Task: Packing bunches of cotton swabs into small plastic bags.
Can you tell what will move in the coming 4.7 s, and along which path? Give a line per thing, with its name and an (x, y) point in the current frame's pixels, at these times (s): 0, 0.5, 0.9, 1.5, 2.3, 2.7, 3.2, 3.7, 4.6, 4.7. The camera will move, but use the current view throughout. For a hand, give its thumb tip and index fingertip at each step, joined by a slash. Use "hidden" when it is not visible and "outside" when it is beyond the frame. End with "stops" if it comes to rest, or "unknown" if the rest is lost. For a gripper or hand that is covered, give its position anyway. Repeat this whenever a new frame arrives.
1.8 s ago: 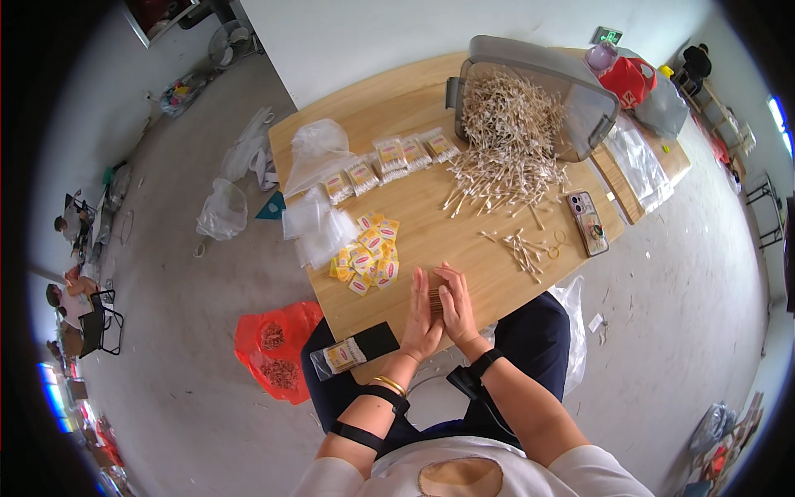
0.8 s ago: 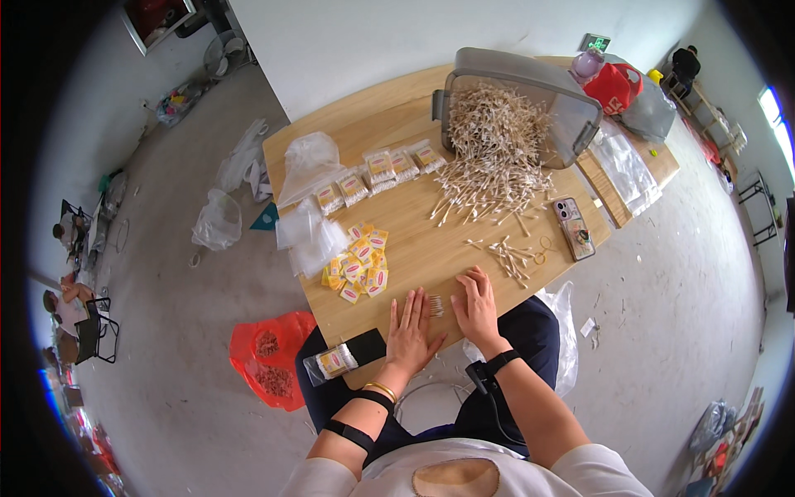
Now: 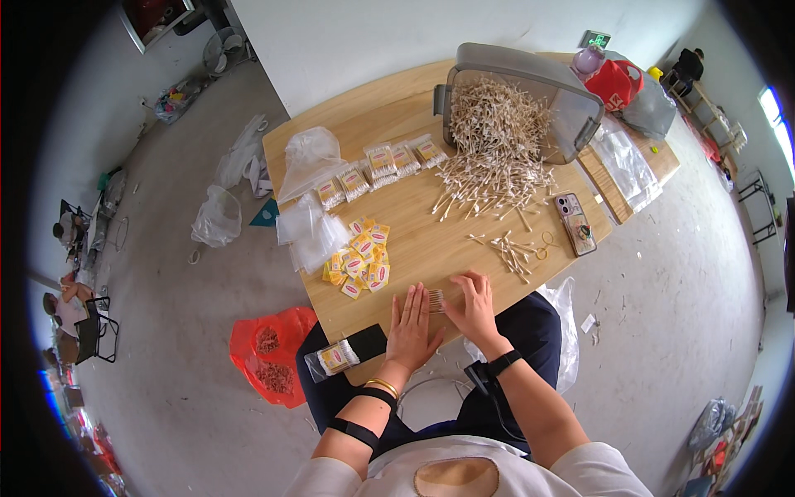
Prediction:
single cotton swab: hidden hidden hidden hidden hidden hidden (446, 212) (438, 241) (435, 280) (435, 280)
left hand: (443, 331)/(423, 290) (425, 335)/(410, 298) (432, 339)/(422, 302) (435, 339)/(425, 302) (436, 335)/(424, 301) (435, 323)/(424, 286) stops
right hand: (446, 303)/(455, 278) (440, 311)/(442, 304) (440, 309)/(442, 306) (440, 304)/(443, 303) (448, 310)/(450, 305) (458, 296)/(460, 290) (457, 215)/(450, 205) (448, 243)/(450, 239) (457, 259)/(458, 254) (462, 266)/(463, 262)

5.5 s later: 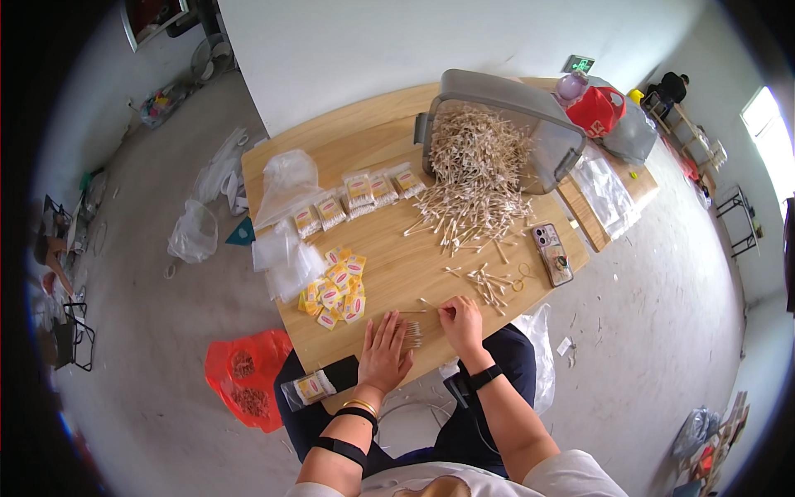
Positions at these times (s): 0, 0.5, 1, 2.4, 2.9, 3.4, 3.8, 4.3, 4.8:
single cotton swab: (415, 227) (415, 227) (410, 248) hidden hidden hidden hidden hidden hidden
single cotton swab: hidden hidden hidden (446, 263) (427, 262) (404, 312) hidden hidden hidden
right hand: (443, 310)/(446, 308) (445, 263)/(444, 251) (421, 246)/(419, 244) (444, 262)/(446, 257) (435, 266)/(440, 265) (420, 301)/(420, 296) (410, 314)/(410, 309) (416, 310)/(415, 307) (440, 299)/(439, 291)

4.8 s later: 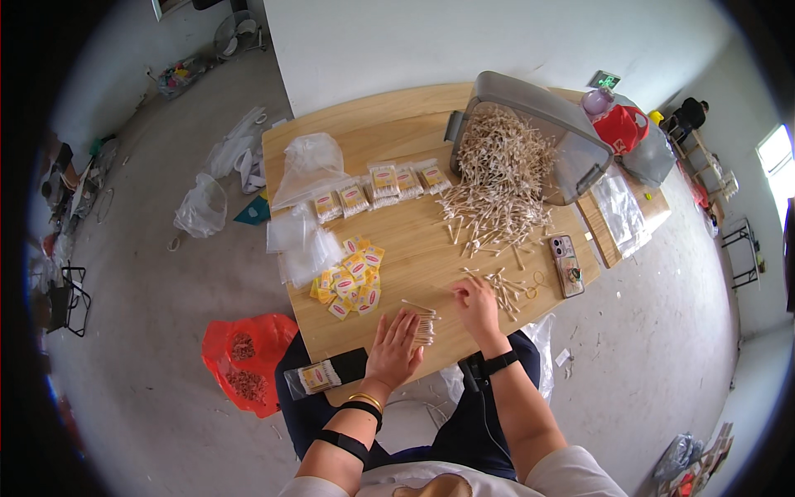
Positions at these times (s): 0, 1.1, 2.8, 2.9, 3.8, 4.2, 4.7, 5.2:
bunch of cotton swabs: (421, 331) (418, 333) (401, 338) (401, 338) (401, 331) (399, 330) (366, 349) (348, 360)
left hand: (420, 349)/(416, 316) (418, 349)/(410, 315) (409, 333)/(397, 301) (408, 331)/(396, 298) (407, 349)/(383, 311) (409, 347)/(384, 311) (276, 357)/(270, 350) (294, 348)/(312, 364)
right hand: (454, 298)/(454, 291) (429, 353)/(438, 320) (397, 353)/(418, 315) (396, 354)/(417, 315) (401, 352)/(422, 313) (399, 351)/(416, 313) (366, 364)/(374, 327) (357, 374)/(355, 340)

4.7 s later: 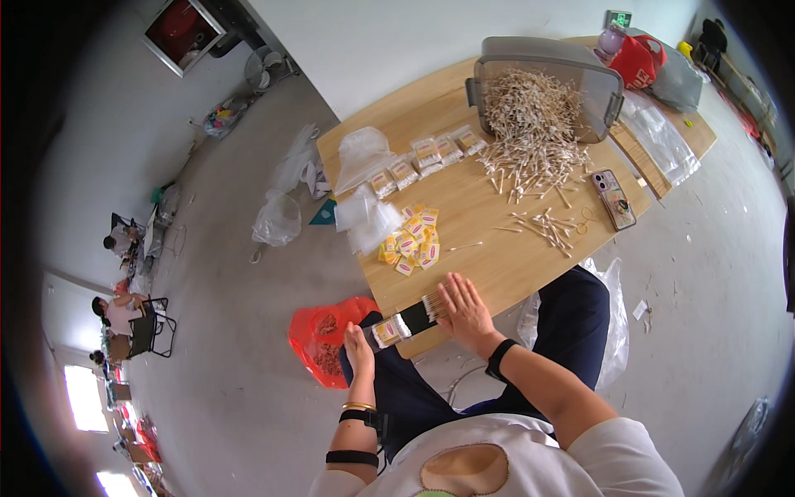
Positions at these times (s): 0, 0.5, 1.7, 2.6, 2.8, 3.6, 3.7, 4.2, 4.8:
bunch of cotton swabs: (436, 306) (420, 318) (407, 326) (410, 320) (399, 330) (353, 336) (342, 340) (328, 350) (385, 363)
small plastic bag with yellow label: (386, 332) (395, 331) (394, 330) (399, 325) (388, 334) (340, 344) (325, 351) (304, 385) (375, 425)
left hand: (355, 324)/(351, 322) (372, 316)/(391, 330) (376, 319)/(385, 332) (396, 319)/(399, 320) (394, 323)/(394, 324) (349, 333)/(354, 329) (337, 338)/(343, 330) (331, 349)/(331, 328) (387, 374)/(374, 340)
right hand: (438, 321)/(441, 284) (429, 331)/(425, 298) (412, 349)/(411, 305) (429, 321)/(420, 305) (416, 329)/(408, 316) (370, 335)/(370, 329) (358, 334)/(358, 325) (348, 339)/(347, 326) (397, 344)/(399, 338)

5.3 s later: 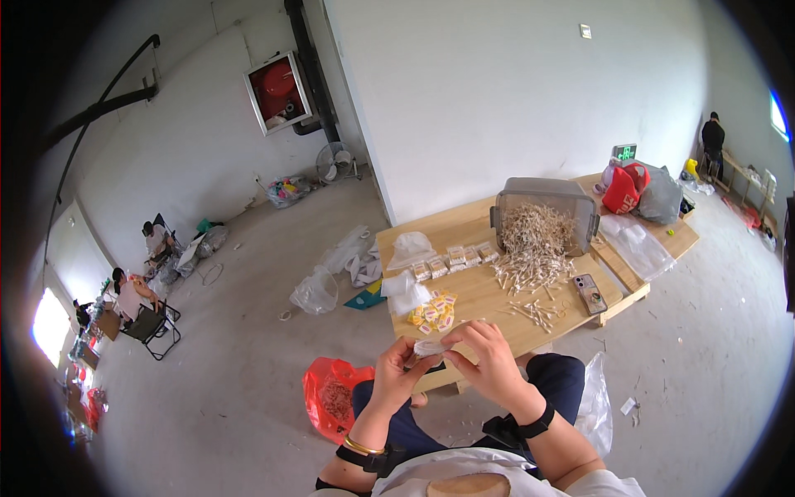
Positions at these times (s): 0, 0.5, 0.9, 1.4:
bunch of cotton swabs: (427, 353) (435, 358) (433, 356) (439, 364)
small plastic bag with yellow label: (427, 350) (435, 356) (433, 355) (439, 362)

